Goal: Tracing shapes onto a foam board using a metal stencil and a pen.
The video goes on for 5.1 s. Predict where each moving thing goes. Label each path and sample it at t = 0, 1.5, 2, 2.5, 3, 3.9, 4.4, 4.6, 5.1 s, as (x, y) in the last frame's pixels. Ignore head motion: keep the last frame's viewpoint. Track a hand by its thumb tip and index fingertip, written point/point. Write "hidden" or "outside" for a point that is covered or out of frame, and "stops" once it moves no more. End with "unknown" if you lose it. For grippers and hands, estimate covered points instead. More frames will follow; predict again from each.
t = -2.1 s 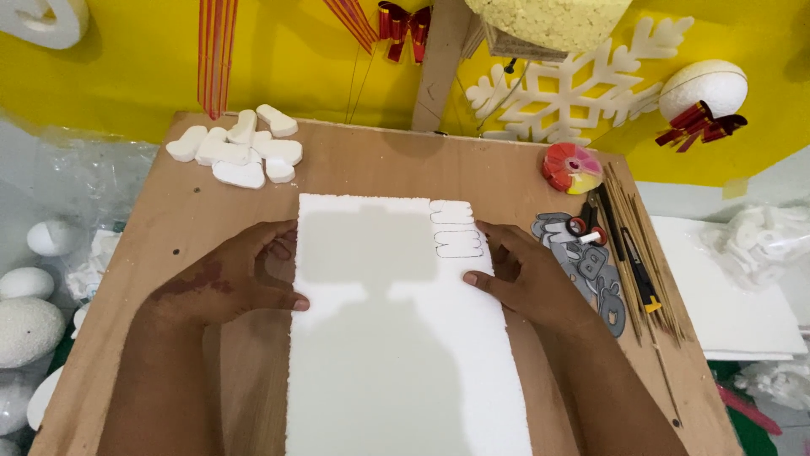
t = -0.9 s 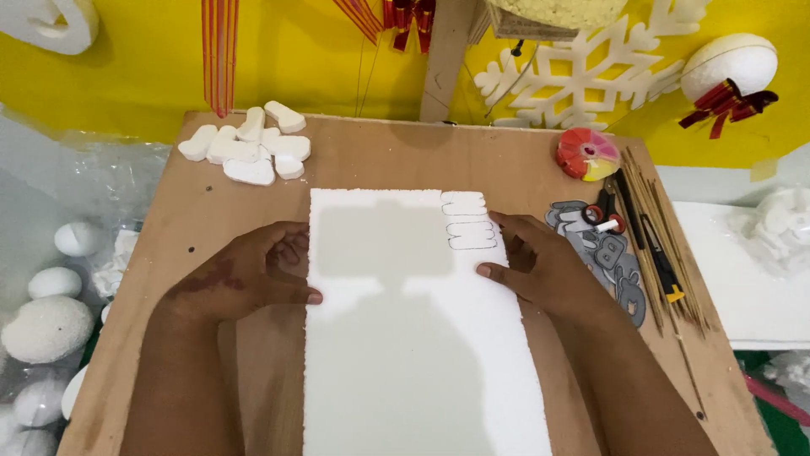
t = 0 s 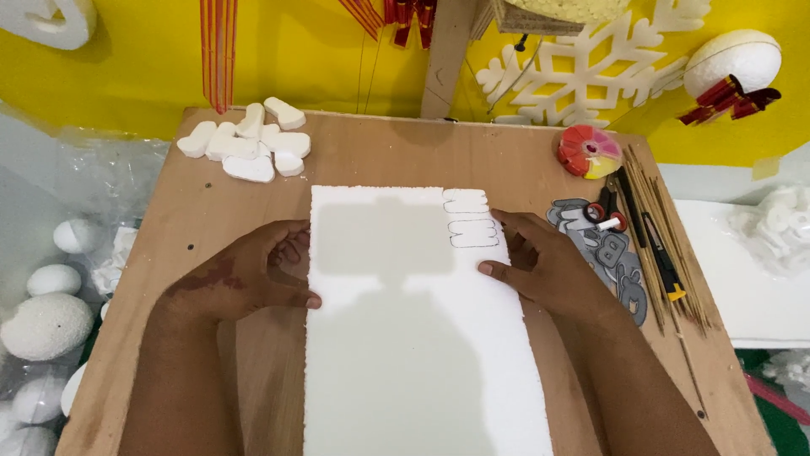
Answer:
left hand: (335, 308)/(324, 231) (331, 301)/(319, 224) (334, 300)/(323, 224) (330, 301)/(321, 223) (331, 299)/(321, 222) (329, 297)/(320, 222) (330, 293)/(319, 219) stops

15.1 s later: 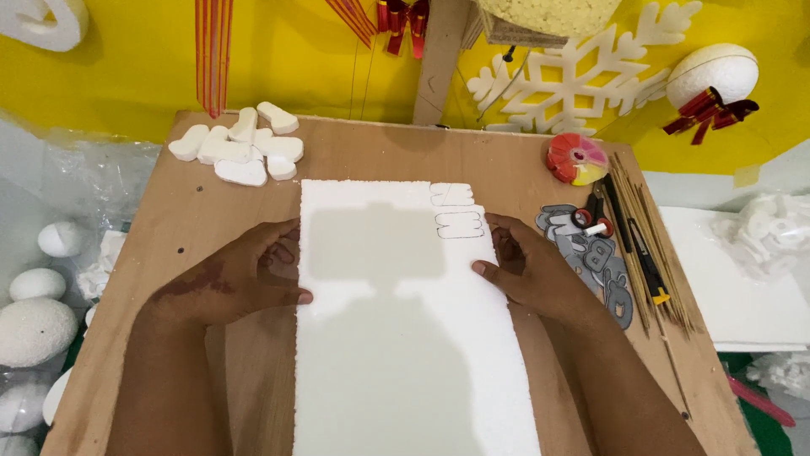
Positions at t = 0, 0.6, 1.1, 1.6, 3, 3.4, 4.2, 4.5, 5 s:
left hand: (322, 299)/(306, 222) (318, 301)/(305, 222) (321, 305)/(306, 225) (325, 300)/(309, 222) (317, 300)/(298, 225) (299, 301)/(313, 239) (300, 302)/(312, 228) (295, 297)/(290, 223) (294, 297)/(288, 222)
right hand: (480, 267)/(488, 219) (479, 267)/(488, 220) (478, 268)/(486, 219) (481, 265)/(483, 219) (475, 267)/(479, 218) (471, 268)/(476, 216) stops

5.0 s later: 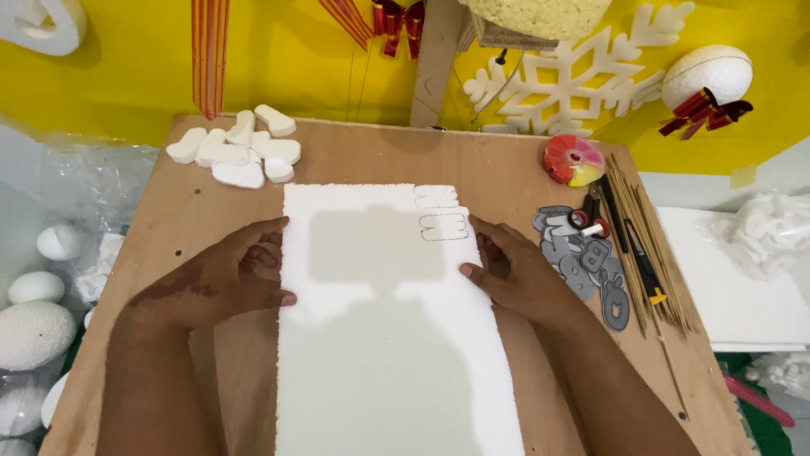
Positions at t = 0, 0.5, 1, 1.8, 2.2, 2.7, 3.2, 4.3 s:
left hand: (289, 299)/(284, 225) (288, 300)/(281, 227) (286, 301)/(282, 228) (282, 302)/(276, 228) (281, 303)/(276, 227) (280, 303)/(273, 228) (279, 303)/(275, 228) (273, 306)/(271, 230)

